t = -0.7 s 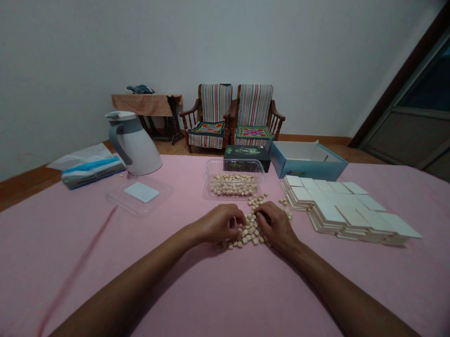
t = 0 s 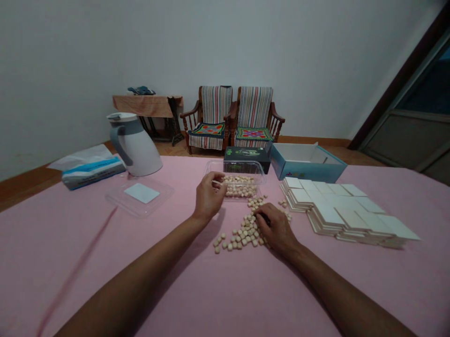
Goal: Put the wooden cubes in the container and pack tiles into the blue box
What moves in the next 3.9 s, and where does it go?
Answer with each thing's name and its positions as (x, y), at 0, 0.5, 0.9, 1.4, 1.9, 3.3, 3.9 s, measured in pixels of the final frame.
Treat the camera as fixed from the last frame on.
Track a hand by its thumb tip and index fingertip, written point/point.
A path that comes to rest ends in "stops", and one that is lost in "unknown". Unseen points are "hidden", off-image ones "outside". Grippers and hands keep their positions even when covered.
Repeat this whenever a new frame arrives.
left hand: (225, 185)/(226, 177) (235, 234)/(239, 232) (225, 188)/(224, 178) (219, 249)/(222, 241) unknown

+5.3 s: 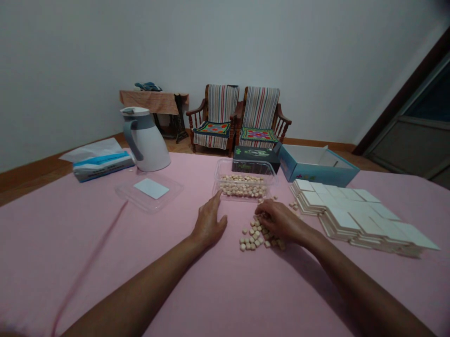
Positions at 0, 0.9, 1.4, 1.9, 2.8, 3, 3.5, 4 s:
left hand: (224, 216)/(222, 191) (224, 218)/(224, 195) (224, 217)/(225, 196) stops
right hand: (265, 216)/(258, 216) (258, 221)/(254, 224) (252, 223)/(247, 224) (259, 205)/(253, 201) (261, 197)/(253, 195) (256, 188)/(249, 186) (252, 209)/(244, 209) (260, 219)/(255, 221)

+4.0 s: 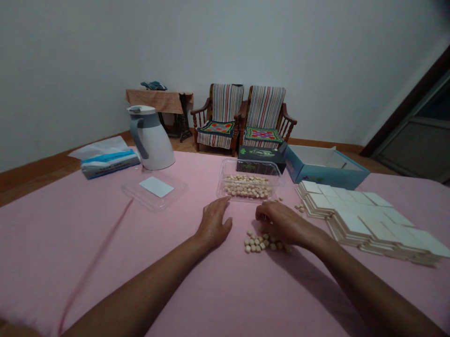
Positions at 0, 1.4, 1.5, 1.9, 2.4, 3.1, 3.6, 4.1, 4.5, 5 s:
right hand: (266, 221)/(260, 223) (270, 196)/(263, 194) (271, 188)/(264, 184) (254, 228)/(250, 230) (263, 199)/(256, 197) (258, 230)/(257, 234) (271, 198)/(265, 198) (263, 230)/(259, 234) (264, 204)/(257, 203) (256, 239)/(251, 239)

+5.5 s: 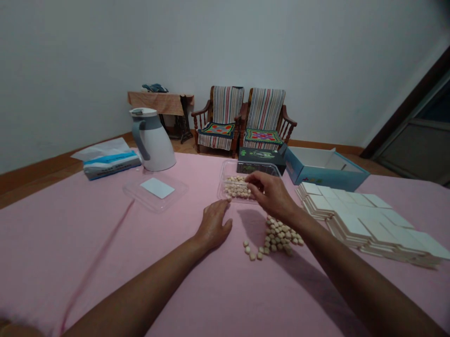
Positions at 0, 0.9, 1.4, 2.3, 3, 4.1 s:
right hand: (251, 188)/(245, 186) (243, 207)/(238, 206) (246, 200)/(240, 198) (245, 239)/(242, 242) (251, 189)/(247, 190) (260, 224)/(254, 228)

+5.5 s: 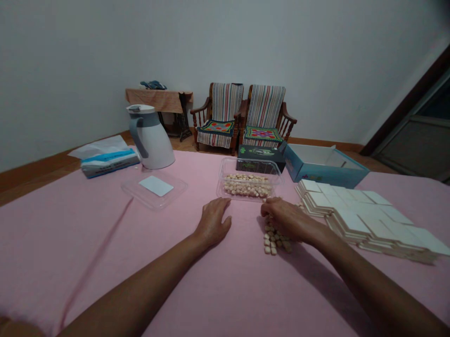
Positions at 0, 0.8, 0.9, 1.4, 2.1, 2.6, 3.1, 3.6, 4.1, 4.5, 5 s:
right hand: (275, 218)/(265, 219) (280, 184)/(274, 185) (287, 192)/(280, 193) (281, 205)/(272, 203) (281, 176)/(276, 173) (270, 202)/(263, 204) (274, 210)/(267, 210) (268, 194)/(262, 196) (272, 203)/(265, 205) (266, 202)/(260, 203) (268, 196)/(263, 196)

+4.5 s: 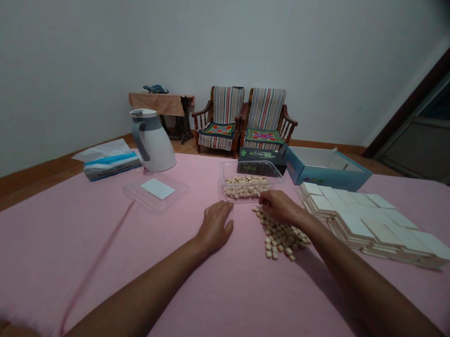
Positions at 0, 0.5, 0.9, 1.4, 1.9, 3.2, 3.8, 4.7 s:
right hand: (267, 206)/(262, 207) (269, 200)/(264, 200) (258, 205)/(255, 205) (265, 192)/(258, 189) (260, 210)/(258, 212) (293, 201)/(290, 202) (295, 211)/(290, 207) (302, 207)/(294, 202)

